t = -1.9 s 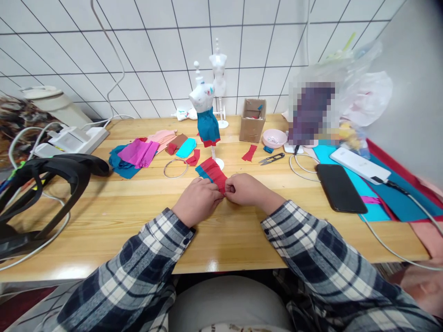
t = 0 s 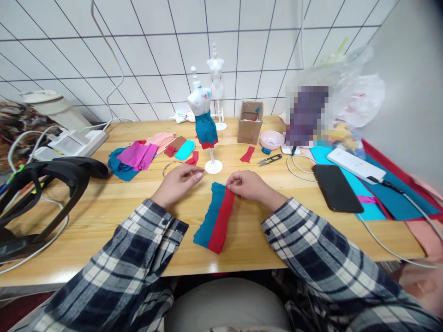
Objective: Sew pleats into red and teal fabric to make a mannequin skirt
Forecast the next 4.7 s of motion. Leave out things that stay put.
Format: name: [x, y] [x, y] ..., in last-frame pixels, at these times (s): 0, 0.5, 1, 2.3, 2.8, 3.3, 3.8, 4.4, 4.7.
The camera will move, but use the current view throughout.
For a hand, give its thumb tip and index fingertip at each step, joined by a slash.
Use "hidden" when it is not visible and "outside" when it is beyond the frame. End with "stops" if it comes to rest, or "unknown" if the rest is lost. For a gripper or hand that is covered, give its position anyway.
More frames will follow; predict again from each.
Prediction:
left hand: [206, 174]/[204, 171] [220, 185]/[220, 185] [223, 185]/[223, 184] [220, 183]/[221, 183] [219, 183]/[222, 183] [222, 183]/[222, 184] [221, 180]/[221, 181] stops
right hand: [229, 189]/[228, 190] [230, 185]/[225, 184] [229, 185]/[227, 188] [227, 180]/[225, 182] [227, 183]/[225, 184] [227, 184]/[225, 185] [230, 176]/[228, 173] [229, 179]/[227, 179] [229, 180]/[226, 173]

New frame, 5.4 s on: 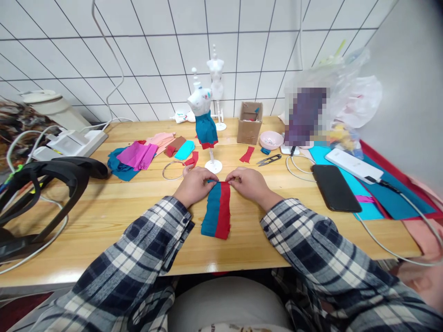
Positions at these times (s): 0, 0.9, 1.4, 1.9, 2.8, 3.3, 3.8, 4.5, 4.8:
red and teal fabric strip: [217, 210] [216, 210] [216, 214] [223, 187] [204, 179] [206, 177] stops
left hand: [215, 182]/[218, 182] [207, 182]/[219, 179] [220, 185]/[218, 186] [225, 193]/[225, 176] [231, 214]/[221, 201] [221, 202]/[218, 201] [220, 202]/[219, 202] [219, 200]/[219, 198] [220, 202]/[220, 205]
right hand: [231, 182]/[227, 182] [229, 182]/[229, 183] [227, 184]/[227, 185] [240, 169]/[237, 169] [231, 196]/[229, 197] [230, 201]/[226, 195] [230, 198]/[226, 202] [231, 197]/[230, 199] [231, 197]/[230, 199]

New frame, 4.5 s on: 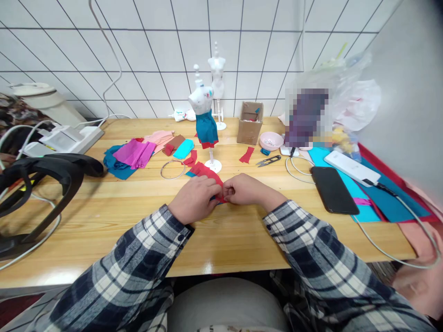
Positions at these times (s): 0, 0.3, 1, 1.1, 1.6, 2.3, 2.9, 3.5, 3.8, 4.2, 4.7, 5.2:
red and teal fabric strip: [208, 176] [207, 176] [205, 177] [209, 184] [212, 215] [221, 219] [222, 219] [224, 218] [224, 215] [224, 213] [223, 193] [213, 184]
left hand: [218, 201]/[218, 198] [219, 202]/[219, 206] [219, 197]/[221, 195] [220, 188]/[220, 183] [203, 178]/[202, 189] [222, 186]/[222, 186] [218, 186]/[222, 187] [219, 190]/[224, 192] [226, 183]/[223, 181] [224, 182]/[222, 182] [223, 183]/[221, 174] [213, 177]/[211, 171]
right hand: [230, 198]/[229, 200] [230, 198]/[229, 200] [227, 195]/[226, 196] [227, 192]/[230, 191] [231, 188]/[233, 188] [231, 187]/[229, 183] [236, 185]/[232, 187] [234, 184]/[233, 186] [232, 182]/[231, 182] [231, 180]/[230, 181] [234, 172]/[230, 172] [230, 193]/[228, 194]

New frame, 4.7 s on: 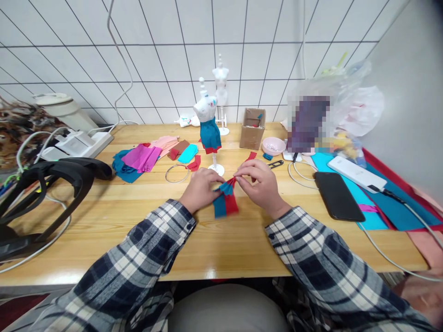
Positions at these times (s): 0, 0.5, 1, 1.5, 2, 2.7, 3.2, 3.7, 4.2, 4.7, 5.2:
red and teal fabric strip: [226, 197] [216, 188] [213, 180] [215, 181] [215, 182] [214, 180] [213, 180] [235, 215] [238, 218] [232, 213] [226, 207]
left hand: [226, 187]/[224, 178] [216, 182]/[214, 176] [226, 203]/[223, 203] [224, 201]/[218, 205] [225, 201]/[215, 203] [226, 200]/[225, 203] [222, 194]/[224, 195] [203, 225]/[216, 232] [227, 191]/[225, 186] [220, 187]/[221, 188] [217, 182]/[219, 182]
right hand: [237, 177]/[233, 177] [232, 197]/[231, 199] [235, 199]/[231, 200] [235, 197]/[234, 199] [236, 196]/[237, 198] [234, 193]/[229, 189] [232, 193]/[228, 194] [236, 185]/[237, 186] [233, 189]/[230, 191] [246, 175]/[245, 171] [244, 182]/[243, 184]

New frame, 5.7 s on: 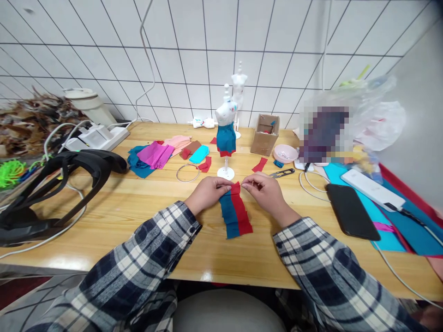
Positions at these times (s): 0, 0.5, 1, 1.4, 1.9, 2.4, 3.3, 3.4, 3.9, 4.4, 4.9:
red and teal fabric strip: [235, 211] [234, 213] [233, 209] [233, 211] [229, 207] [221, 215] [222, 216] [222, 216] [222, 217] stops
left hand: [232, 188]/[235, 187] [236, 191]/[236, 191] [235, 188]/[234, 190] [236, 189]/[235, 190] [230, 182]/[229, 181] [232, 189]/[231, 190] [226, 190]/[227, 190] [227, 189]/[228, 190] [226, 190]/[228, 190] [226, 191]/[228, 195] [223, 195]/[227, 197]
right hand: [242, 184]/[242, 185] [240, 187]/[238, 188] [238, 187]/[237, 189] [239, 188]/[236, 189] [242, 192]/[239, 196] [239, 192]/[235, 189] [239, 191]/[237, 190] [240, 192]/[235, 184] [239, 194]/[235, 191] [240, 192]/[236, 194] [249, 193]/[237, 191]

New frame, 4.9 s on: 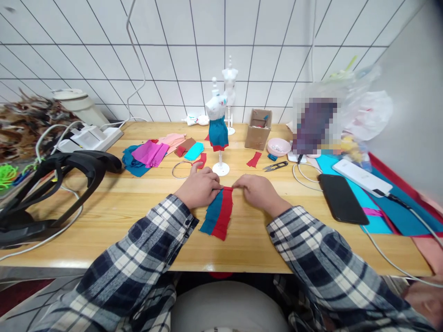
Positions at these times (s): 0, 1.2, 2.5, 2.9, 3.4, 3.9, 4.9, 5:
red and teal fabric strip: [219, 213] [217, 215] [217, 216] [218, 211] [219, 211] [221, 183] [223, 178] [223, 179]
left hand: [218, 189]/[223, 191] [223, 192]/[220, 191] [226, 192]/[225, 188] [225, 188]/[226, 188] [226, 188]/[225, 187] [206, 165]/[206, 158] [226, 196]/[224, 196] [225, 196]/[223, 197]
right hand: [245, 186]/[233, 185] [235, 184]/[231, 183] [231, 191]/[230, 192] [229, 191]/[226, 181] [231, 187]/[230, 187] [232, 190]/[230, 191] [234, 194]/[229, 192] [235, 193]/[229, 191]

